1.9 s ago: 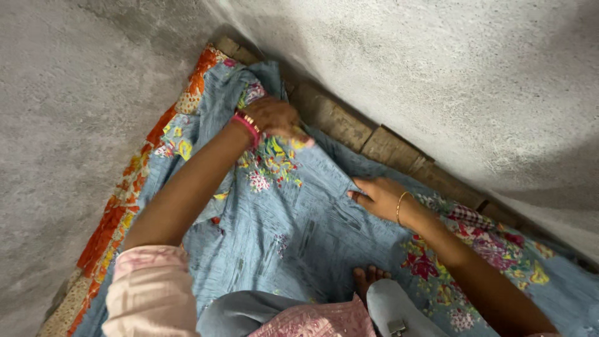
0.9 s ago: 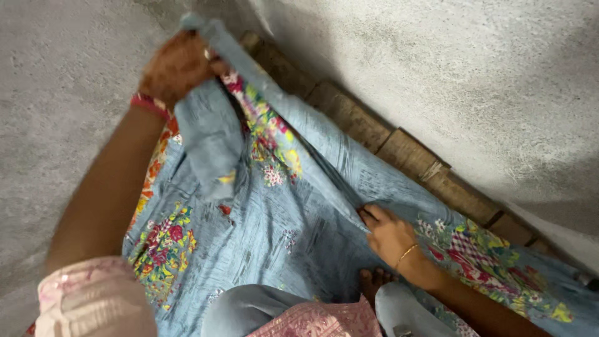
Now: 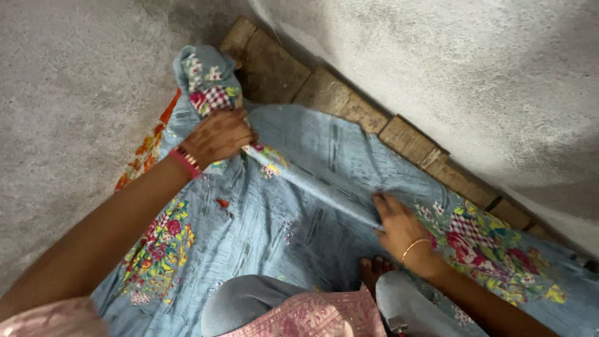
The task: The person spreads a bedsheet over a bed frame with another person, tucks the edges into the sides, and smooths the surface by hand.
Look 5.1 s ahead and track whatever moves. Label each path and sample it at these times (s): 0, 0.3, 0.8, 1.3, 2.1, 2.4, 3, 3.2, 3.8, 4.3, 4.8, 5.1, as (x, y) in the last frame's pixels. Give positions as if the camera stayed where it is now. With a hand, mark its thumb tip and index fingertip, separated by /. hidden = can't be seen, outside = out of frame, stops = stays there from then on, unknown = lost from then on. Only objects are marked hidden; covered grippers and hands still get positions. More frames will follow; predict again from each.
blue floral bedsheet: (295, 220) (301, 222) (312, 201) (311, 203) (313, 206) (315, 209) (328, 211) (342, 216) (344, 222) (344, 225) stops
left hand: (249, 139)/(251, 139) (236, 128)/(252, 123) (310, 72)/(291, 79) (293, 91)/(289, 88) (349, 104)/(346, 97) (349, 109)/(346, 102) (358, 107)/(354, 93) (379, 132)/(366, 106) (383, 138)/(374, 109) stops
right hand: (377, 230)/(375, 199) (403, 226)/(403, 202) (415, 180)/(415, 175) (415, 173)/(413, 170) (419, 169)/(415, 163) (427, 160)/(430, 159) (432, 154)/(438, 149) (410, 165)/(421, 149) (485, 224)/(491, 210) (505, 216)/(507, 210) (524, 235)/(526, 231) (536, 253)/(538, 246)

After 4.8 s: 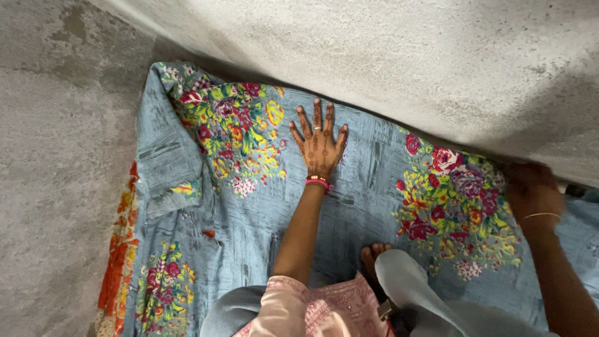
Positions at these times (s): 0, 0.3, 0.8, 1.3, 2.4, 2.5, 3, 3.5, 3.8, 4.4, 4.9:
blue floral bedsheet: (337, 215) (335, 218) (338, 218) (365, 222) (361, 226) (362, 227) (369, 242) (363, 240) (366, 243) (361, 237) (361, 238)
orange and cream patterned blanket: (119, 253) (119, 253) (119, 253) hidden hidden hidden (496, 226) (521, 234) hidden hidden hidden
left hand: (346, 127)/(329, 102) (345, 128)/(329, 104) (346, 136)/(336, 114) (417, 157)/(416, 147) (420, 180)/(425, 176) (419, 188)/(428, 184) (405, 226)/(414, 214) (427, 219)/(444, 211) (419, 221)/(436, 216) (443, 207)/(440, 202) (432, 207)/(439, 188)
right hand: (512, 176)/(513, 172) (530, 190)/(531, 182) (541, 196)/(539, 191) (534, 196)/(538, 195) (525, 240)/(532, 226) (547, 238)/(547, 227) (511, 270)/(513, 252) (527, 278)/(532, 255) (545, 267)/(544, 241) (535, 261)/(534, 244) (545, 242)/(558, 239)

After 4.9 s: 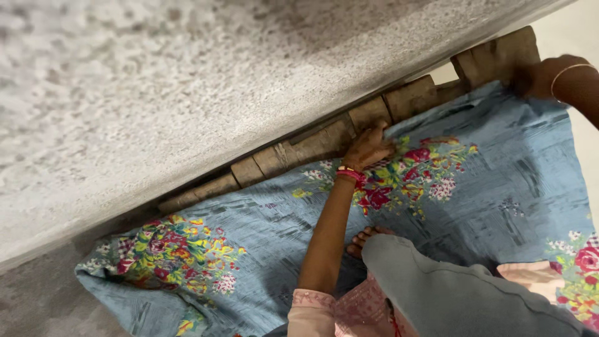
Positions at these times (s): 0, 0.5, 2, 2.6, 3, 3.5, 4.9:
blue floral bedsheet: (370, 213) (369, 216) (353, 197) (358, 201) (351, 206) (323, 219) (305, 328)
left hand: (394, 146)/(386, 126) (393, 162)/(385, 142) (339, 118)/(331, 112) (333, 113)/(330, 108) (303, 144)/(288, 137) (244, 159)/(215, 162) (286, 259)/(269, 267)
right hand: (509, 86)/(518, 72) (515, 124)/(509, 90) (441, 71)/(442, 67) (416, 79)/(418, 70) (419, 65)/(423, 60) (296, 161)/(273, 139) (219, 184)/(210, 178)

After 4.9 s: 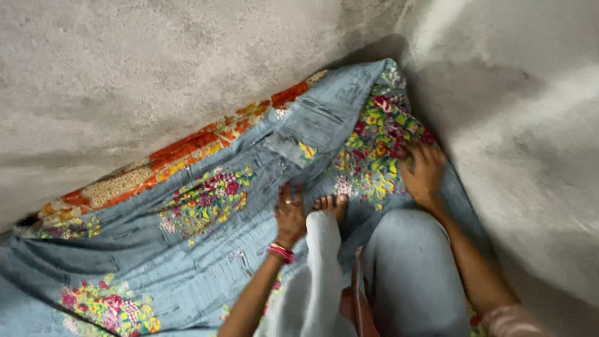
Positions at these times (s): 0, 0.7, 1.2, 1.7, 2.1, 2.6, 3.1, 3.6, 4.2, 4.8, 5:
blue floral bedsheet: (248, 229) (241, 212) (296, 194) (295, 194) (288, 213) (225, 243) (259, 247) (255, 258) (252, 258) (270, 250) (279, 247)
orange and cream patterned blanket: (183, 153) (183, 153) (183, 153) (177, 149) (174, 152) (174, 157) (160, 167) stops
left hand: (312, 212)/(301, 192) (348, 117)/(342, 94) (342, 95)/(338, 81) (332, 99)/(329, 88) (293, 128)/(296, 121) (259, 149)/(263, 143) (257, 150)/(251, 144) (294, 151)/(298, 143) (271, 167)/(284, 153) (270, 119)/(259, 97) (275, 138)/(257, 127)
right hand: (399, 158)/(406, 150) (344, 70)/(337, 55) (399, 112)/(404, 97) (353, 125)/(356, 124) (335, 149)/(331, 136) (319, 178)/(311, 167) (317, 151)/(313, 146) (302, 204)/(303, 192) (312, 182)/(311, 164) (350, 119)/(354, 112) (344, 128)/(353, 103)

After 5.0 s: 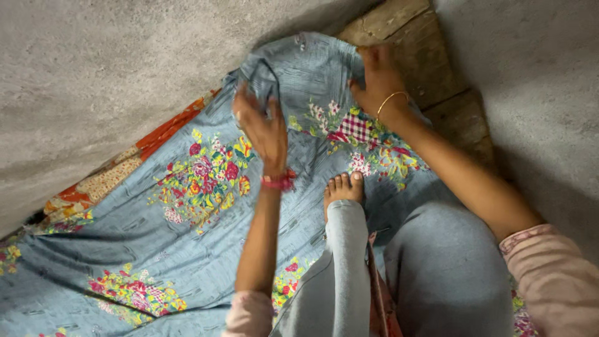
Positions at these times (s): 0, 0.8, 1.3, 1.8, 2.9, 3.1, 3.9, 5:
blue floral bedsheet: (290, 220) (294, 208) (305, 192) (263, 214) (259, 199) (247, 203) (268, 197) (307, 179)
left hand: (272, 104)/(249, 94) (360, 8)/outside (369, 55)/(376, 25) (321, 146)/(303, 124) (225, 132)/(201, 130) (215, 142)/(188, 138) (219, 149)/(204, 135) (251, 115)/(245, 106)
right hand: (353, 83)/(362, 50) (431, 18)/(434, 5) (396, 85)/(417, 46) (404, 71)/(423, 36) (411, 64)/(426, 33) (312, 134)/(305, 113) (352, 96)/(330, 73) (366, 41)/(368, 26)

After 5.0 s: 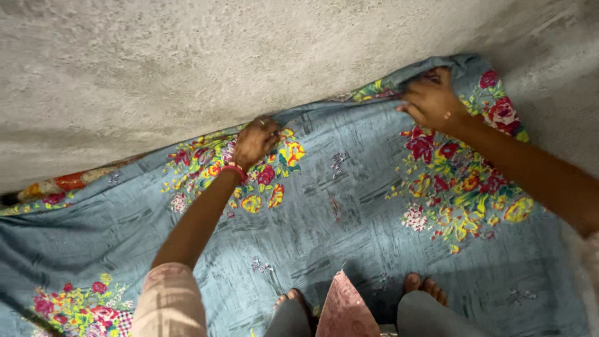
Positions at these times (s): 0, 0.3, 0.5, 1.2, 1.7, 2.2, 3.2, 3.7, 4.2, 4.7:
blue floral bedsheet: (314, 215) (315, 241) (319, 254) (326, 251) (316, 260) (310, 259) (360, 316) (363, 305) (349, 235) (355, 248)
orange and cream patterned blanket: (75, 181) (165, 185) (206, 198) (113, 239) (113, 239) hidden hidden hidden hidden hidden
left hand: (282, 138)/(277, 130) (278, 200)/(286, 194) (299, 227)/(297, 209) (322, 186)/(323, 179) (330, 173)/(341, 170) (343, 136)/(349, 112) (319, 220)/(324, 202) (324, 208)/(323, 193) (328, 145)/(317, 124) (390, 158)/(369, 131)
right hand: (403, 113)/(405, 103) (434, 190)/(428, 183) (430, 207)/(424, 184) (459, 132)/(461, 114) (448, 190)/(449, 172) (441, 213)/(447, 180) (541, 239)/(529, 217) (580, 217)/(554, 191) (509, 99)/(525, 81) (469, 131)/(499, 101)

